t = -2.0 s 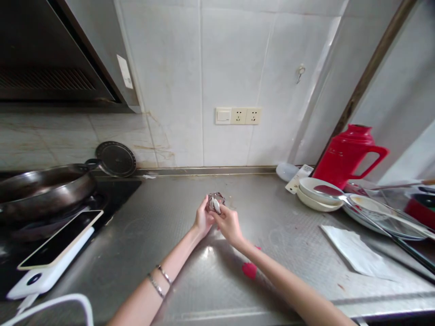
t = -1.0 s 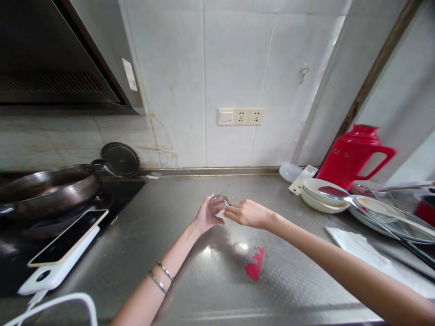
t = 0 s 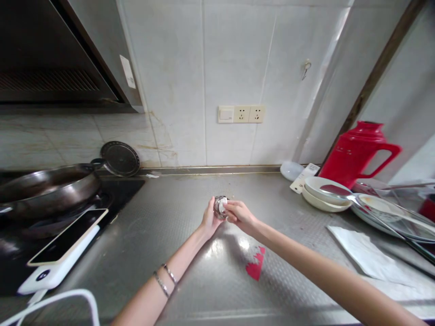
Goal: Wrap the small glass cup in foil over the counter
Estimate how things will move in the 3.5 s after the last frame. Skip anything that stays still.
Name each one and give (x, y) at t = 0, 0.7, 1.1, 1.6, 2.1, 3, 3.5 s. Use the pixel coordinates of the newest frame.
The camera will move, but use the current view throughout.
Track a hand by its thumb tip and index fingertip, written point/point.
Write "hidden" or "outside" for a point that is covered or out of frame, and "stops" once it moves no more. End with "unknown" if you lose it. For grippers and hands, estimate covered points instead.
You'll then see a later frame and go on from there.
small clear glass cup: (220, 207) (216, 206) (216, 206) (222, 217) (222, 224) (220, 218) hidden
small folded white tissue: (223, 206) (229, 193) (225, 192) (228, 205) (210, 212) (219, 206) (222, 208)
left hand: (215, 198)/(224, 202) (210, 196)/(222, 203) (208, 198)/(221, 202) (216, 204)/(231, 217) (218, 205)/(231, 223) (211, 203)/(228, 218) unknown
right hand: (220, 204)/(225, 211) (233, 192)/(230, 196) (229, 195)/(226, 199) (227, 203)/(226, 211) (220, 216)/(210, 214) (227, 211)/(219, 210) (229, 211)/(222, 213)

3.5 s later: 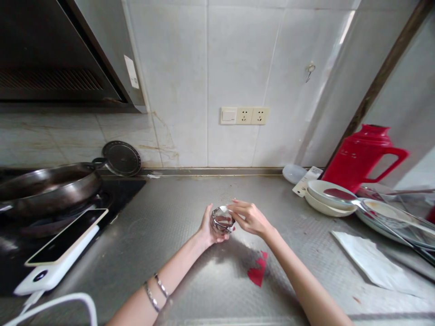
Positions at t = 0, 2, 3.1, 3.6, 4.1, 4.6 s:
small folded white tissue: (224, 210) (220, 214) (210, 221) (216, 210) (224, 210) (223, 216)
right hand: (232, 213)/(224, 215) (230, 227)/(218, 217) (223, 235)/(207, 226) (226, 224)/(216, 216) (238, 218)/(223, 212) (237, 228)/(222, 218)

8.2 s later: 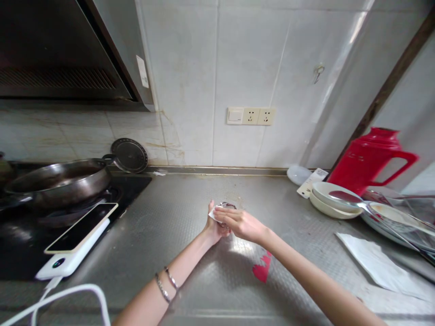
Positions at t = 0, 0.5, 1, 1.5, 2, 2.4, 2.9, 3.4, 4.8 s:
small folded white tissue: (213, 213) (216, 208) (222, 203) (230, 204) (227, 214) (220, 216) (216, 209) (226, 201) (226, 204)
left hand: (214, 201)/(224, 215) (215, 201)/(231, 214) (214, 200)/(230, 213) (212, 202)/(230, 212) (210, 203)/(225, 210) (211, 203)/(226, 211) (213, 200)/(227, 214) (213, 198)/(231, 210) (213, 203)/(231, 213)
right hand: (226, 222)/(214, 217) (228, 219)/(216, 212) (235, 212)/(222, 205) (242, 214)/(229, 207) (239, 226)/(229, 215) (234, 228)/(220, 220) (226, 220)/(215, 214) (238, 204)/(228, 202) (236, 211)/(225, 207)

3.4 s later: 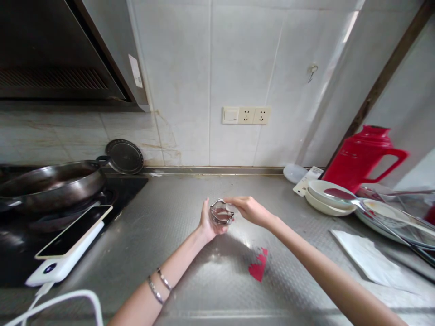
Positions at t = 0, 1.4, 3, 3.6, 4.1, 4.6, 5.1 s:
small folded white tissue: (222, 201) (222, 205) (212, 205) (224, 204) (214, 214) (218, 201) (242, 183)
right hand: (234, 204)/(223, 202) (231, 211)/(221, 208) (222, 215)/(212, 209) (237, 212)/(224, 208) (227, 227)/(212, 218) (230, 214)/(216, 207) (242, 186)/(238, 186)

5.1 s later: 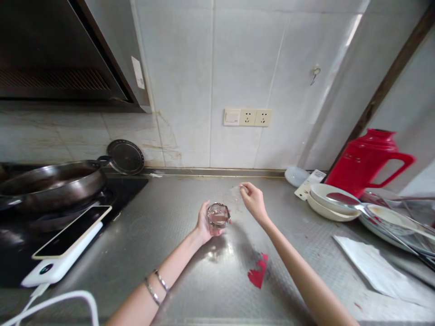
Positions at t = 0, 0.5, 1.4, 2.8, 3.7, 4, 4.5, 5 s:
small folded white tissue: (242, 186) hidden hidden hidden (237, 197) (224, 202) (218, 207) (224, 205)
left hand: (210, 201)/(228, 210) (214, 201)/(232, 216) (211, 201)/(225, 212) (229, 224)/(217, 201) (228, 226)/(218, 202) (228, 230)/(219, 203) (227, 228)/(221, 205) (232, 232)/(226, 206)
right hand: (242, 188)/(238, 188) (232, 209)/(227, 210) (229, 208)/(232, 215) (244, 192)/(238, 195) (235, 200)/(233, 198) (226, 203)/(220, 203) (224, 219)/(215, 215) (230, 206)/(223, 206)

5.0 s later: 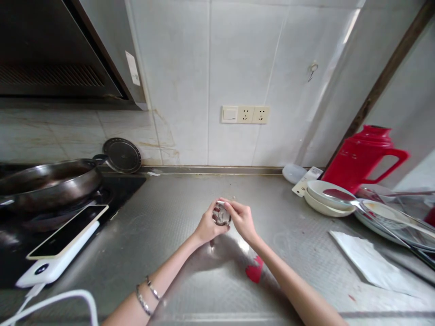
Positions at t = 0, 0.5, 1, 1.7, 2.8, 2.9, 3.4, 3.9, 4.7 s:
small folded white tissue: (221, 202) (225, 207) (217, 207) (229, 195) (225, 200) (223, 198) (225, 197) (223, 199) (221, 204)
left hand: (229, 229)/(223, 203) (228, 219)/(219, 199) (230, 224)/(221, 201) (232, 223)/(223, 204) (232, 220)/(225, 206) (230, 217)/(224, 205) (230, 221)/(225, 204) (230, 229)/(218, 199) (230, 233)/(223, 205)
right hand: (227, 203)/(220, 203) (232, 203)/(224, 208) (223, 213)/(212, 208) (233, 199)/(227, 197) (233, 201)/(225, 198) (228, 209)/(221, 198) (222, 220)/(222, 197) (223, 213)/(220, 200) (226, 207)/(218, 207)

